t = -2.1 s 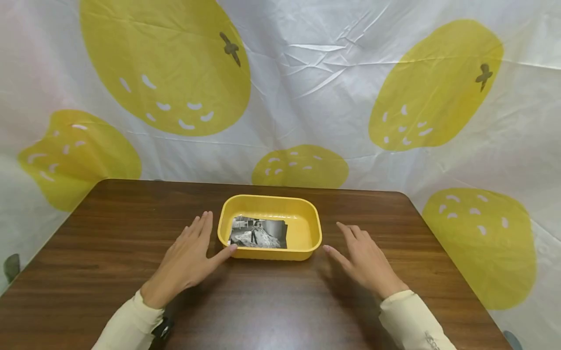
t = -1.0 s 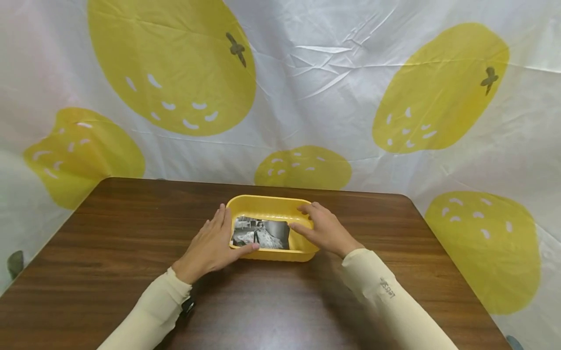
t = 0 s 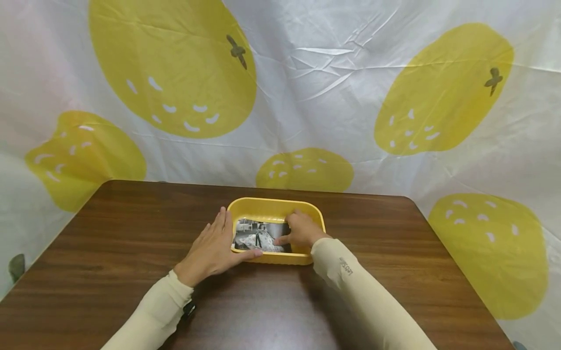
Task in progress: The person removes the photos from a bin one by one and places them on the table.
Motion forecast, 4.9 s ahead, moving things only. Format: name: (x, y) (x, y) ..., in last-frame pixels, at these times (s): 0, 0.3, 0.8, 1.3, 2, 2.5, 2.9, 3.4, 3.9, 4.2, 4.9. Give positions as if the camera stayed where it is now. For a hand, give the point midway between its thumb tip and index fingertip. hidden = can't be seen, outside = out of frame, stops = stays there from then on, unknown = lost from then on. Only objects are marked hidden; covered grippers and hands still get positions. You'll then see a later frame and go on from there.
black-and-white photo of a woman in a gown: (262, 236) (262, 237) (261, 234) (260, 233) (270, 219) (285, 218) (290, 236) (282, 271) (274, 287) (271, 290) (271, 291)
right hand: (284, 233) (284, 231) (283, 225) (281, 221) (290, 204) (306, 204) (314, 220) (306, 251) (298, 268) (298, 271) (296, 273)

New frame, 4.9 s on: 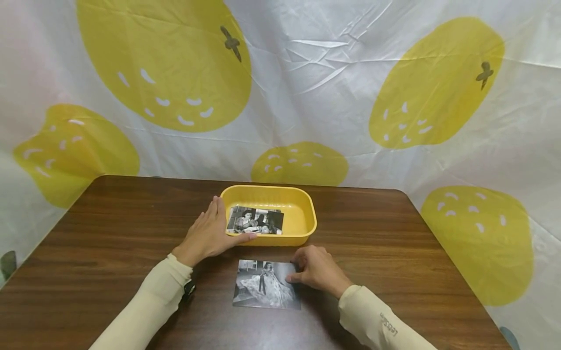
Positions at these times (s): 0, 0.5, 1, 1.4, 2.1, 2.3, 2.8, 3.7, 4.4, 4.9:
black-and-white photo of a seated woman and a reclining person: (255, 222) (255, 222) (255, 222) (255, 222) (255, 218) (255, 218) (256, 218) (256, 215) (260, 215) (276, 199)
right hand: (292, 266) (290, 237) (284, 212) (279, 214) (278, 217) (278, 217) (280, 217) (278, 209) (282, 201) (299, 190)

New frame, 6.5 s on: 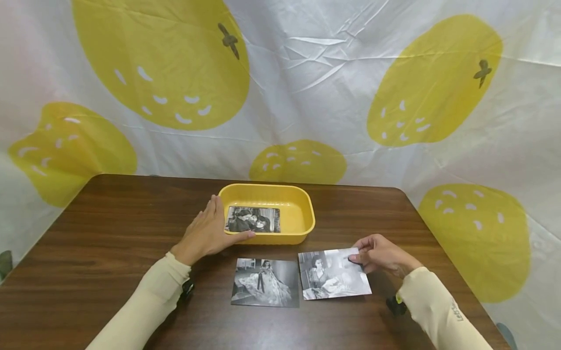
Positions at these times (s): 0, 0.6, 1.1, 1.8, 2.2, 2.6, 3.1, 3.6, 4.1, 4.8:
right hand: (349, 254) (348, 258) (349, 258) (338, 227) (313, 206) (286, 201) (275, 205) (275, 210) stops

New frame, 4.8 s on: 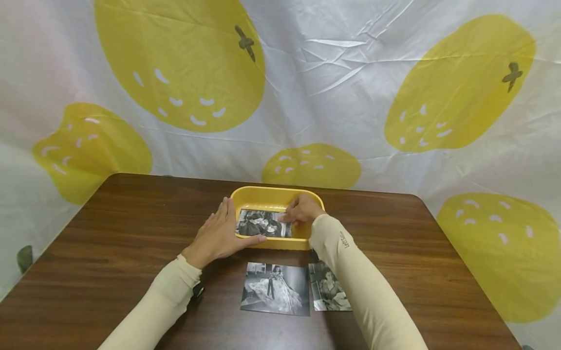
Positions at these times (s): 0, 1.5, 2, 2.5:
black-and-white photo of a couple in dark clothes: (265, 224) (275, 216) (292, 206) hidden
right hand: (287, 215) (291, 201) (308, 192) unknown

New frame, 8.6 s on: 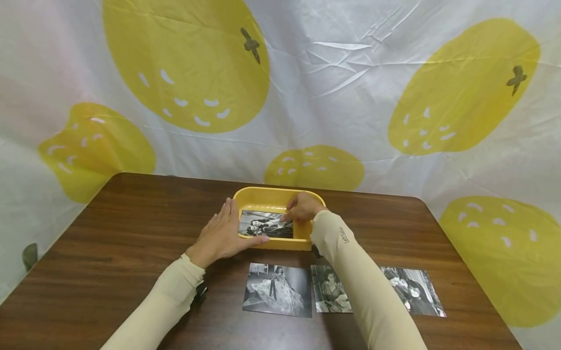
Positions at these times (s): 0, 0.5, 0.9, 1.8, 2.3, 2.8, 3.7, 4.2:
black-and-white photo of an embracing couple: (266, 225) (267, 223) (267, 222) (268, 221) (270, 220) (269, 220) (277, 208) hidden
right hand: (288, 213) (288, 218) (289, 217) (292, 213) (294, 212) (290, 214) (299, 200) unknown

